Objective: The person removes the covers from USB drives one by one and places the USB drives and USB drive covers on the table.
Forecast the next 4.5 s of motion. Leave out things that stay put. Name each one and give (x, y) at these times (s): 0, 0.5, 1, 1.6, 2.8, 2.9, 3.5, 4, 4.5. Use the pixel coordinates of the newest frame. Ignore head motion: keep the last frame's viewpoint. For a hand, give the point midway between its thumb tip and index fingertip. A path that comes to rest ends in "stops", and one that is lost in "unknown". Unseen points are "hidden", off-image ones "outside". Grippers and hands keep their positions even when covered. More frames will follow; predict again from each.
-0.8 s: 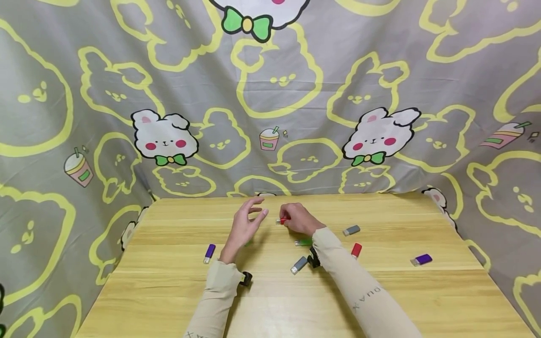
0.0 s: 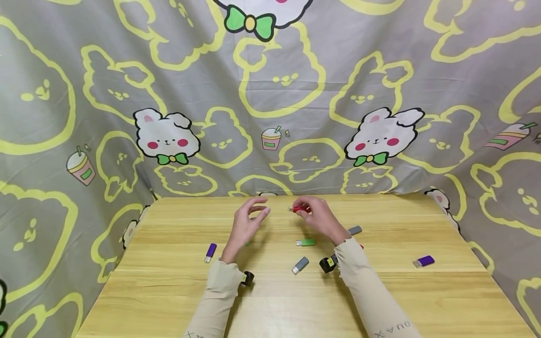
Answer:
red USB drive: (298, 209) (292, 210) (289, 211) (286, 214) (289, 212) (290, 212) (292, 209) (293, 205) (293, 210)
clear USB drive cover: (292, 209) (285, 208) (282, 208) (279, 213) (271, 209) stops
left hand: (269, 206) (274, 208) (279, 210) (280, 210) (271, 207) stops

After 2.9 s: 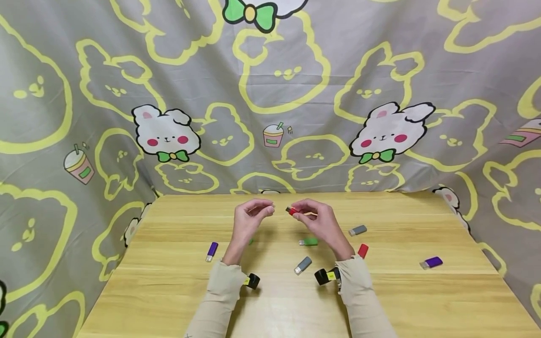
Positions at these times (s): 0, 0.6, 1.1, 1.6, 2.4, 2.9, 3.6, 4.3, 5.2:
clear USB drive cover: (273, 208) (269, 208) (269, 209) (270, 210) (272, 210) (273, 211) (280, 205) (285, 208) (285, 210)
left hand: (273, 206) (270, 207) (270, 207) (271, 208) (272, 210) (273, 211) (280, 205) (285, 208) (284, 209)
right hand: (293, 213) (294, 208) (296, 202) (295, 204) (296, 206) (301, 202) (320, 209) (345, 209) (355, 211)

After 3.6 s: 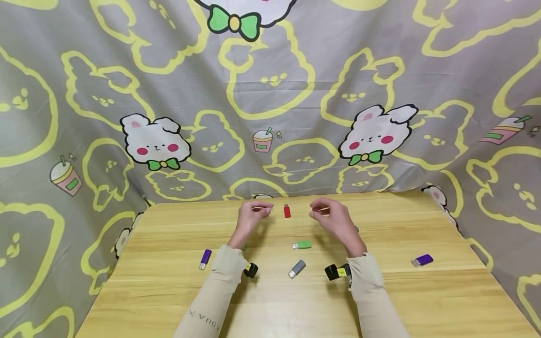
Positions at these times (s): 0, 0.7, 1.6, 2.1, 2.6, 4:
left hand: (272, 209) (277, 211) (277, 212) (274, 208) (261, 200) (260, 208)
right hand: (311, 212) (335, 210) (345, 212) (346, 212) (341, 208) (348, 234)

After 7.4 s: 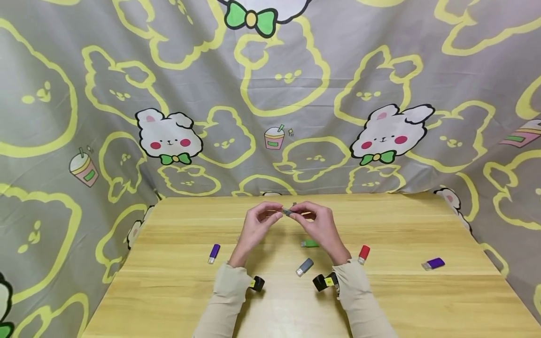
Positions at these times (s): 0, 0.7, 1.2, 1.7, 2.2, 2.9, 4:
gray USB drive: (288, 212) (288, 215) (288, 216) (288, 217) (298, 216) (308, 216) (316, 206)
right hand: (290, 214) (289, 217) (289, 218) (290, 219) (299, 218) (308, 215) (318, 204)

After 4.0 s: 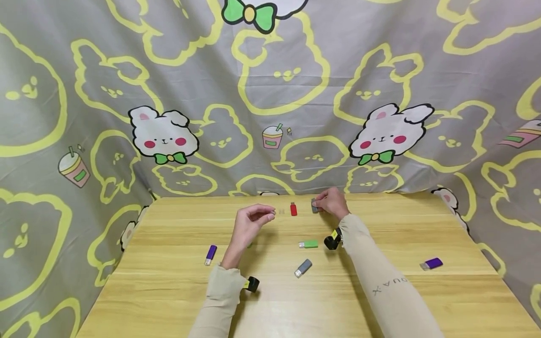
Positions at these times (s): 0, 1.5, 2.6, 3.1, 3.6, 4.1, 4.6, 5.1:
clear USB drive cover: (274, 214) (284, 218) (306, 207) stops
left hand: (274, 214) (285, 220) (308, 207) (308, 209) (308, 207) (299, 199) (278, 202) (274, 204)
right hand: (316, 204) (335, 210) (363, 213) (367, 215) (367, 216) (363, 215) (359, 215) (358, 223)

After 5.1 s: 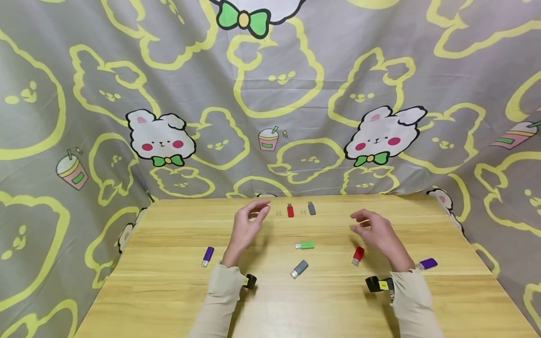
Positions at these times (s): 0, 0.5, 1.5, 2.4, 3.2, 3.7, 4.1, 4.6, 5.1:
red USB drive: (358, 253) (358, 253) (359, 254) (332, 228) (301, 212) (301, 212) (288, 214) stops
clear USB drive cover: (355, 261) (355, 261) (352, 257) (326, 226) (294, 210) (295, 209) (283, 212) (281, 216) (281, 217)
left hand: (270, 205) (269, 206) (271, 208) (274, 210) (278, 213) (281, 212) stops
right hand: (353, 224) (356, 253) (357, 260) (329, 231) (298, 214) (298, 212) (287, 216) stops

